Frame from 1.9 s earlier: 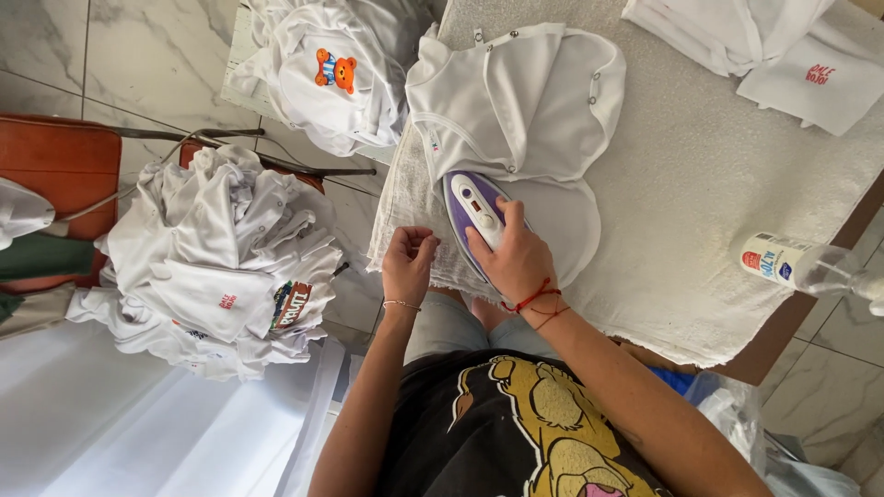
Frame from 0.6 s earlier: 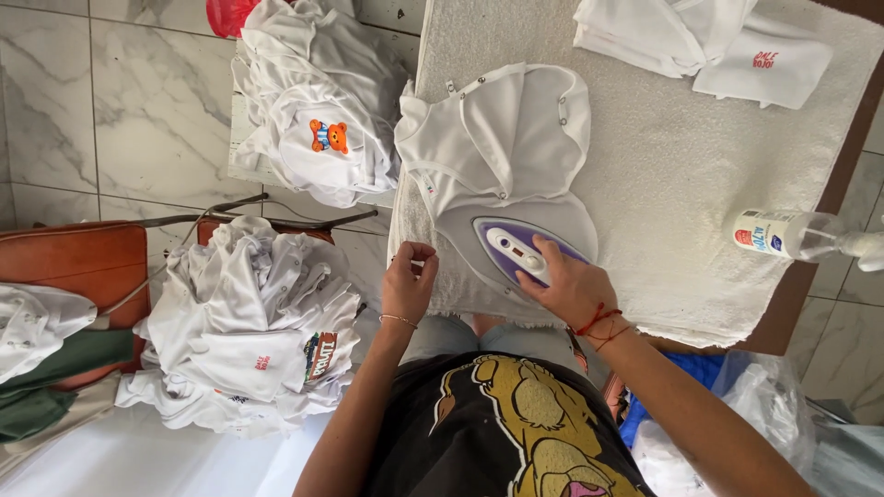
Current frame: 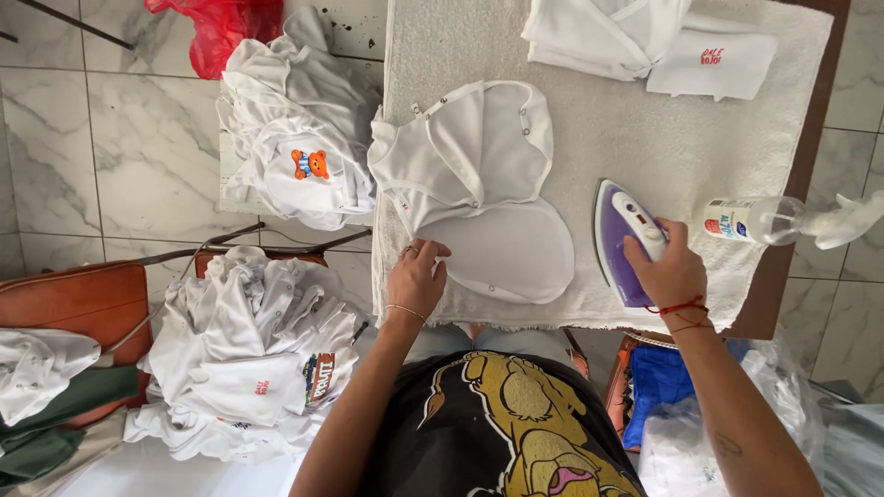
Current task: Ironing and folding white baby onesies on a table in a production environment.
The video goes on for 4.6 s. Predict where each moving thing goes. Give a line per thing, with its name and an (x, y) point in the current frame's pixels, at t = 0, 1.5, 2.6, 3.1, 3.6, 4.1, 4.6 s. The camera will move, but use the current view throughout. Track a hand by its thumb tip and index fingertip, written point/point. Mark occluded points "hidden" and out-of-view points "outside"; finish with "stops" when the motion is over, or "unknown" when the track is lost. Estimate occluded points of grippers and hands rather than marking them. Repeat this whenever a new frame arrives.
purple and white iron: (631, 246) (653, 243) (653, 243) (647, 235) (567, 286) (579, 284) (587, 276)
left hand: (439, 265)/(443, 256) (583, 247)/(570, 240) (596, 216)/(592, 215) (565, 294)/(586, 274) (468, 252)/(462, 250) (469, 263)/(464, 262) (450, 268)/(446, 268)
right hand: (623, 242)/(655, 227) (577, 271)/(583, 278) (592, 269)/(590, 269) (659, 232)/(692, 202) (569, 277)/(586, 249) (576, 272)/(600, 247) (584, 268)/(602, 240)

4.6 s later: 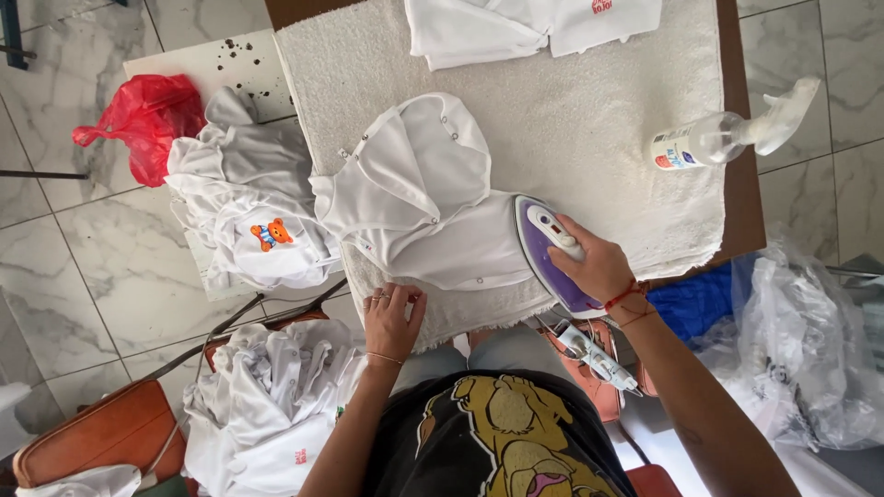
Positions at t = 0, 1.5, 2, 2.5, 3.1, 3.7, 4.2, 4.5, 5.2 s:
purple and white iron: (557, 257) (627, 214) stops
white baby onesie with orange bear print: (421, 200) (457, 251) (475, 298) (440, 265) (439, 231) (428, 227) stops
left hand: (421, 294)/(417, 296) (416, 337)/(405, 336) (407, 349)/(394, 327) (363, 227)/(342, 200) (426, 286)/(409, 291) (422, 308)/(418, 304) (429, 292)/(426, 289) (438, 287)/(438, 286) (440, 306)/(425, 285)
right hand: (547, 252)/(557, 219) (465, 251)/(407, 207) (523, 318)/(501, 259) (511, 222)/(533, 214) (476, 267)/(489, 267) (448, 335)/(443, 329) (452, 305)/(443, 300) (447, 292)/(446, 280) (456, 284)/(450, 286)

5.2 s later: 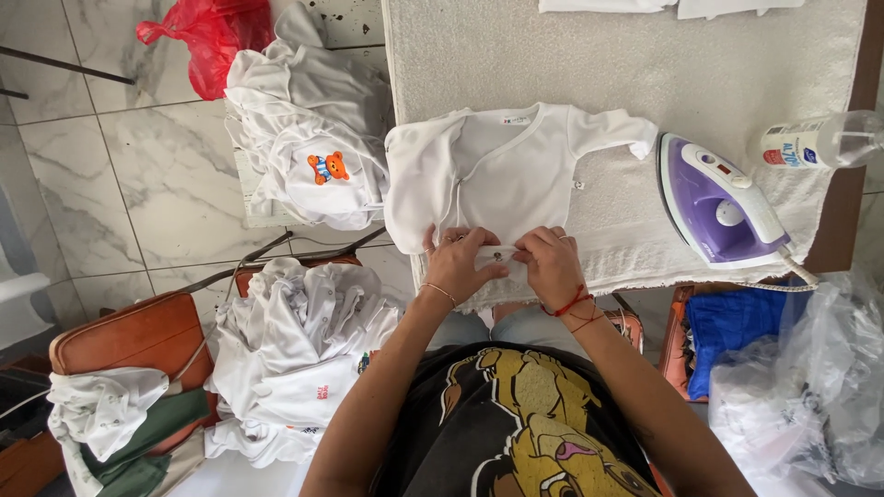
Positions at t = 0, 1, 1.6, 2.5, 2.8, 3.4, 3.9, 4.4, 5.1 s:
white baby onesie with orange bear print: (490, 182) (490, 181) (490, 180) (518, 187) stops
left hand: (507, 269)/(493, 245) (492, 253)/(491, 246) (478, 245)/(472, 239) (529, 296)/(537, 282) (467, 188)/(447, 176) (548, 189)/(536, 187) (546, 184)/(543, 184) (558, 188)/(547, 188) (529, 174)/(522, 177)
right hand: (524, 249)/(516, 250) (494, 250)/(496, 239) (498, 252)/(497, 250) (589, 176)/(551, 203) (561, 207)/(572, 200) (601, 193)/(595, 186) (573, 179)/(563, 174) (564, 181)/(567, 183) (565, 176)/(573, 174)

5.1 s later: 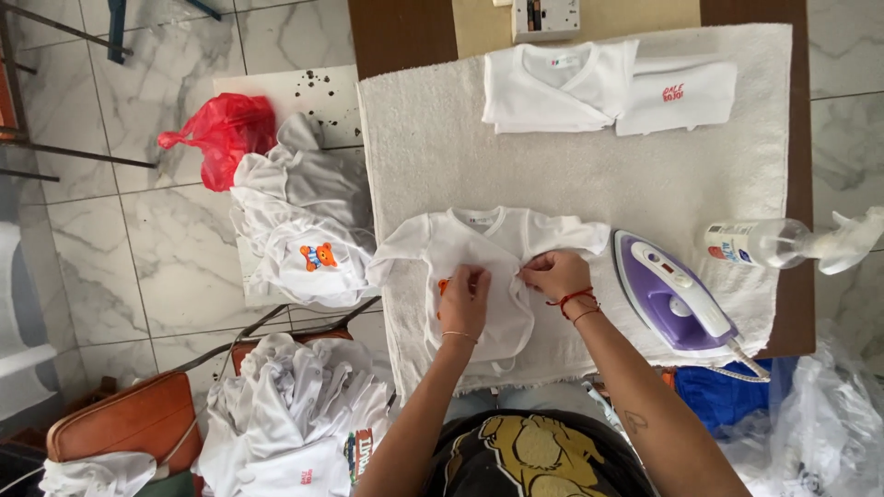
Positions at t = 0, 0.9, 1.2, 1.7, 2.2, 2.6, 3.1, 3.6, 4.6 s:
purple and white iron: (671, 294) (671, 294) (671, 294) (653, 290) (563, 263) (576, 237) (621, 214) (634, 215) (634, 215)
white baby onesie with orange bear print: (481, 280) (481, 308) (471, 287) (467, 292) (467, 292) (467, 292) (499, 311) (517, 315) (517, 302)
left hand: (486, 274)/(481, 276) (496, 274)/(482, 258) (515, 235)/(517, 234) (497, 279)/(503, 253) (493, 293)/(473, 258) (496, 244)/(479, 228) (608, 336)/(596, 322) (527, 262)/(490, 281) (506, 216)/(500, 208)
right hand: (518, 277)/(526, 274) (548, 286)/(559, 277) (608, 268)/(592, 248) (629, 281)/(666, 253) (537, 272)/(537, 239) (555, 228)/(573, 200) (597, 196)/(620, 172) (521, 285)/(536, 283) (507, 299)/(507, 276)

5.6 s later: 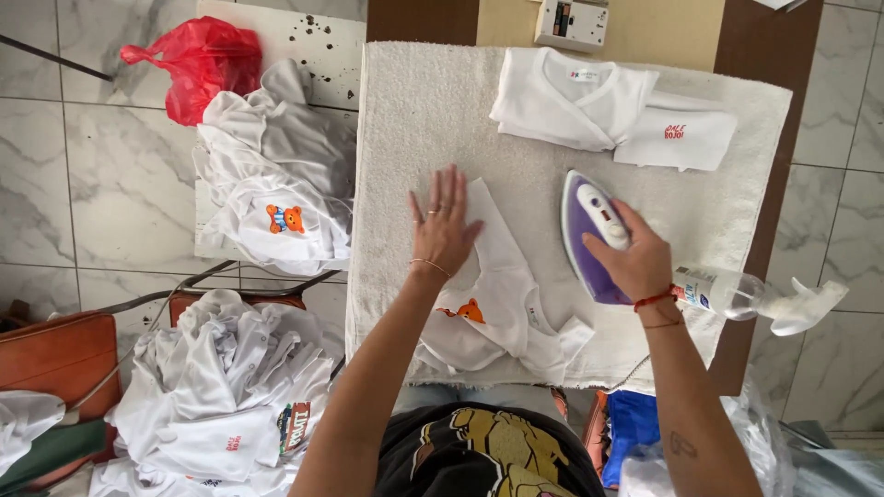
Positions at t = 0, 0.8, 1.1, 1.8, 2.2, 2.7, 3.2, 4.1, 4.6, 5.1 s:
purple and white iron: (599, 239) (491, 204) (490, 195) (556, 234) (618, 248) stops
white baby onesie with orange bear print: (495, 306) (495, 306) (495, 306) (495, 306) (496, 310) (476, 295) (460, 285) (465, 280) (462, 276) (463, 268)
left hand: (483, 221)/(464, 173) (387, 222)/(380, 192) (389, 221)/(381, 192) (423, 240)/(430, 232) (510, 263)/(499, 262) (359, 262)/(367, 241) (372, 383)/(377, 363) (431, 321)/(434, 313) (422, 296)/(413, 275) (422, 234)/(406, 227)
right hand: (579, 238)/(610, 203) (470, 195)/(494, 161) (471, 186)/(493, 152) (540, 236)/(557, 197) (557, 316)/(596, 273) (610, 340)/(620, 324) (572, 346)/(563, 345) (457, 414)/(461, 416) (499, 304)/(514, 269) (471, 225)/(501, 210)

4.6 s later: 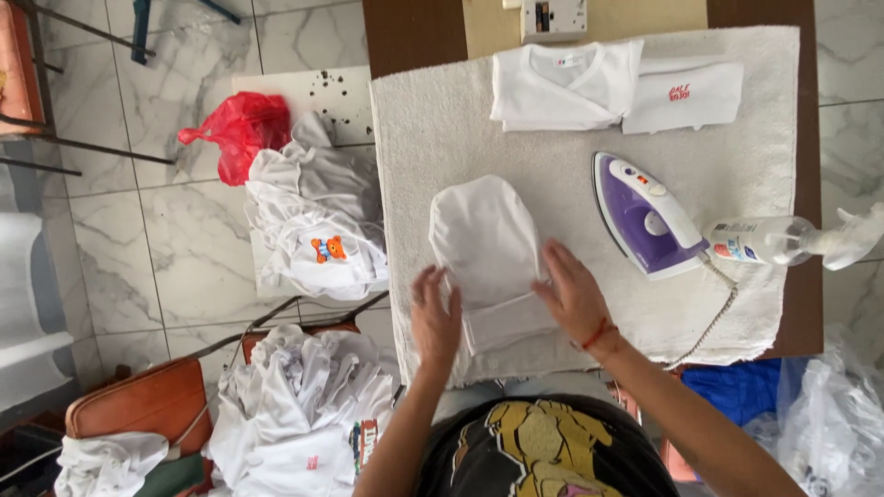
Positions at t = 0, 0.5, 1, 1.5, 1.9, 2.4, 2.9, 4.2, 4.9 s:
white baby onesie with orange bear print: (492, 262) (495, 260) (497, 281) (499, 284) (496, 284) (497, 282) (501, 282) (503, 291) (505, 293)
left hand: (458, 288)/(446, 269) (451, 235)/(436, 232) (434, 265)/(447, 276) (442, 263)/(451, 262) (491, 287)/(491, 263) (468, 287)/(458, 291) (515, 300)/(478, 255) (460, 318)/(460, 313) (461, 302)/(455, 311)
right hand: (532, 284)/(541, 248) (494, 216)/(522, 199) (553, 248)/(539, 247) (528, 241)/(523, 248) (492, 278)/(477, 263) (532, 267)/(534, 271) (502, 287)/(502, 240) (544, 293)/(551, 288) (550, 302)/(564, 294)

